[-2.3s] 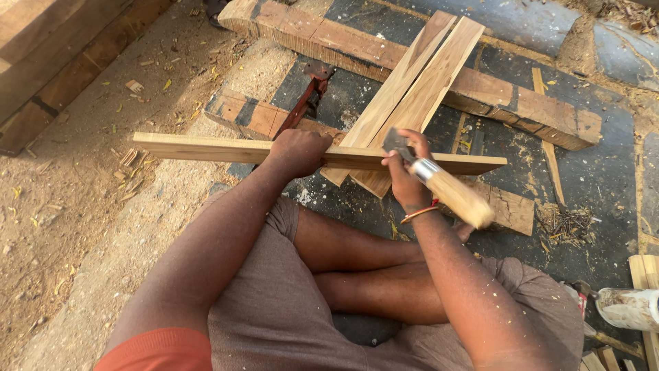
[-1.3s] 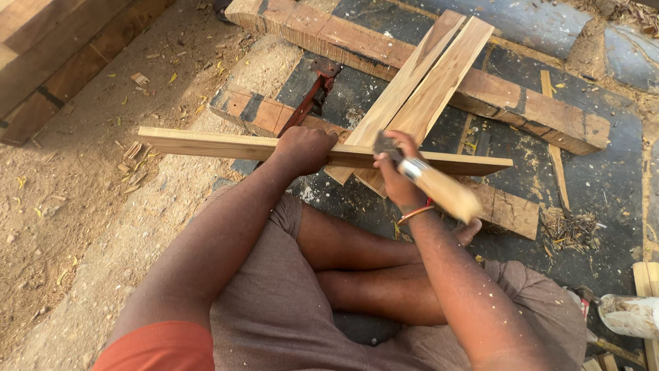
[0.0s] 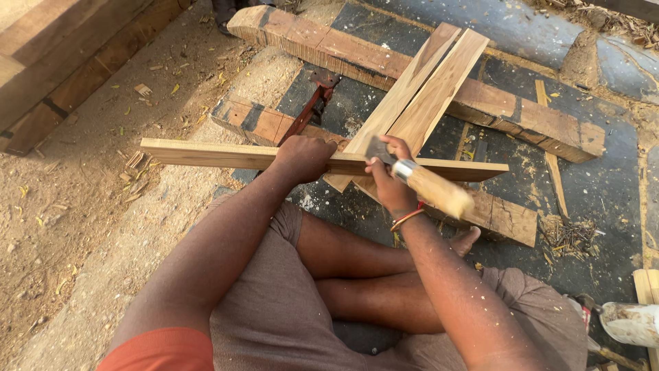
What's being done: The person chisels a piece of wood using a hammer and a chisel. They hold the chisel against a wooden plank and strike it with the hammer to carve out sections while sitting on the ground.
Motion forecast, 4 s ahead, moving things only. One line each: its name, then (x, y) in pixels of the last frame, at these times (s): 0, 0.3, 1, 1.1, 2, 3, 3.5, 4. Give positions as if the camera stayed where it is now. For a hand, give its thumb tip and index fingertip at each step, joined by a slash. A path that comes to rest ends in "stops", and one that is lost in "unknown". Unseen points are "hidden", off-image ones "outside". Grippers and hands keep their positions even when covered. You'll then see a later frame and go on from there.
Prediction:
chisel with wooden handle: (418, 178) (420, 188) (424, 189) (426, 188) (423, 185) (432, 188) (437, 185) (438, 185)
right hand: (373, 160)/(379, 140) (375, 155)/(384, 135) (380, 154)/(388, 136) (382, 153)/(392, 135) (379, 156)/(389, 137) (388, 156)/(397, 137) stops

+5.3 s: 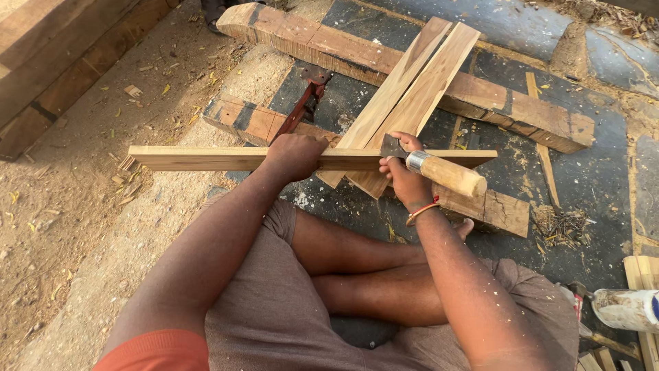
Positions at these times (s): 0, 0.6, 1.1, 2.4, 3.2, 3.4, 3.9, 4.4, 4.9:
chisel with wooden handle: (431, 168) (442, 173) (442, 177) (441, 169) (453, 168) (454, 166) (450, 171) (451, 172) (442, 178)
right hand: (392, 157)/(398, 134) (399, 154)/(408, 131) (400, 154)/(408, 132) (405, 155)/(414, 132) (414, 153)/(422, 132) (415, 153)/(424, 132) (413, 153)/(422, 131) (413, 148)/(424, 127) (405, 150)/(414, 128)

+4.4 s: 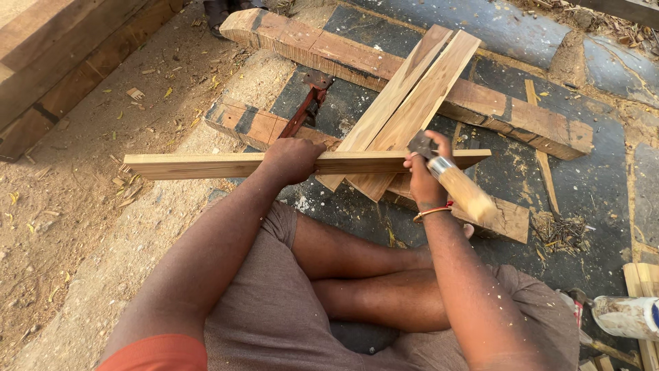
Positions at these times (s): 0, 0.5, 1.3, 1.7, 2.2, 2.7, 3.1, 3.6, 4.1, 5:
chisel with wooden handle: (451, 177) (442, 183) (430, 179) (433, 183) (441, 182) (446, 180) (436, 170) (429, 171) (434, 168) (436, 176)
right hand: (413, 153)/(424, 133) (406, 155)/(415, 134) (396, 155)/(403, 135) (397, 156)/(405, 134) (405, 154)/(415, 133) (411, 153)/(420, 132) (403, 155)/(410, 133) (400, 147)/(408, 130) stops

